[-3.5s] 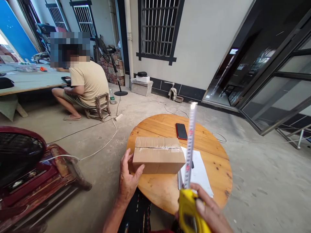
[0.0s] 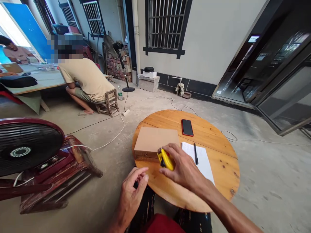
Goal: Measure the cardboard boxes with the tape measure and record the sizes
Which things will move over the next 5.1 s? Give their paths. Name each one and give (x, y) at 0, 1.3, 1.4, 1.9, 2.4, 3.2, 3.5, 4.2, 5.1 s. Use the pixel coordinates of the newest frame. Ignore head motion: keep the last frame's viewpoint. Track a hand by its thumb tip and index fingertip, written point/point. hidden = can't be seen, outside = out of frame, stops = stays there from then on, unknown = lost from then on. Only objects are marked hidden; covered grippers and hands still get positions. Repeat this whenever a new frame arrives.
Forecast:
yellow tape measure: (166, 159) (156, 129) stops
black pen: (196, 153) (197, 153) (197, 151) (235, 175) (253, 186) (217, 168) (210, 169) (203, 153) (198, 154)
left hand: (147, 176)/(150, 171) (172, 168)/(173, 162) (187, 175)/(191, 171) (191, 179)/(192, 179) (186, 172)/(190, 167) (188, 165)/(191, 163) (188, 163)/(191, 162) (187, 164)/(191, 162) (187, 164)/(191, 158)
right hand: (162, 170)/(161, 151) (201, 154)/(200, 157) (198, 157)/(198, 159) (237, 174)/(231, 170) (253, 184)/(246, 179) (206, 163)/(203, 164) (201, 165)/(198, 166) (194, 150)/(193, 154) (190, 152)/(189, 155)

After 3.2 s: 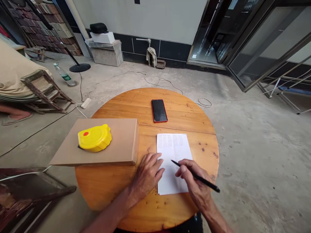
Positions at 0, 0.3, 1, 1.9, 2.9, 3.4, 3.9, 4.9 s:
black pen: (195, 176) (187, 185) (177, 152) (172, 153) stops
left hand: (161, 167)/(164, 163) (161, 166)/(165, 162) (160, 166)/(165, 161) (160, 166)/(164, 157) (160, 166)/(164, 156) (160, 165)/(164, 157) (160, 165)/(164, 158) (160, 165)/(163, 160)
right hand: (182, 166)/(178, 167) (175, 172)/(171, 175) (166, 148)/(165, 152) (162, 149)/(161, 153) stops

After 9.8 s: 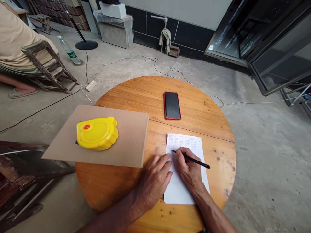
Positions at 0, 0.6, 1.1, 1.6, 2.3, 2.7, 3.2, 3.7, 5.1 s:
black pen: (191, 159) (193, 159) (203, 161) (193, 164) (192, 163) (192, 163) (198, 162) (203, 168) (191, 226)
left hand: (168, 169)/(173, 166) (168, 170)/(173, 165) (168, 170)/(173, 167) (169, 171)/(173, 167) (169, 170)/(173, 167) (169, 170)/(173, 167) (169, 170)/(174, 167) (169, 170)/(173, 167) (150, 214)/(156, 200)
right hand: (178, 151)/(176, 155) (180, 151)/(178, 156) (187, 148)/(184, 152) (179, 152)/(177, 155) (178, 152)/(177, 156) (179, 152)/(176, 156) (183, 150)/(181, 154) (189, 151)/(187, 144) (196, 176)/(192, 163)

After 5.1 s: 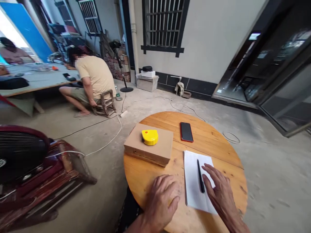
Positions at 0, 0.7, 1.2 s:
brown cardboard box: (149, 145) (149, 144) (156, 162)
yellow tape measure: (150, 137) (169, 132) (196, 167)
left hand: (173, 194)/(177, 184) (132, 141)/(131, 136) (135, 177)/(130, 167)
right hand: (204, 175)/(201, 168) (164, 136)/(167, 127) (202, 167)/(195, 160)

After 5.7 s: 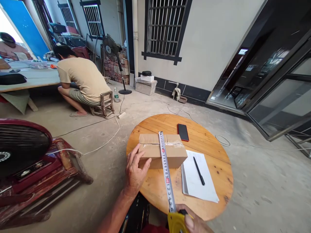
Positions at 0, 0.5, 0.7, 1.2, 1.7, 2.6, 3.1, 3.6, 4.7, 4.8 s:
brown cardboard box: (162, 151) (161, 151) (161, 151) (161, 151) (158, 157) (159, 155) stops
yellow tape measure: (178, 223) (188, 195) (192, 185) (198, 168) (185, 147) hidden hidden (185, 228) (161, 144) (161, 144)
left hand: (148, 158)/(146, 153) (148, 158)/(146, 152) (148, 158)/(146, 152) (144, 161)/(136, 151) (139, 155)/(135, 146) (144, 167)/(140, 154) (142, 164)/(136, 148) (134, 162)/(133, 156) (165, 185)/(167, 182) (167, 183)/(167, 179)

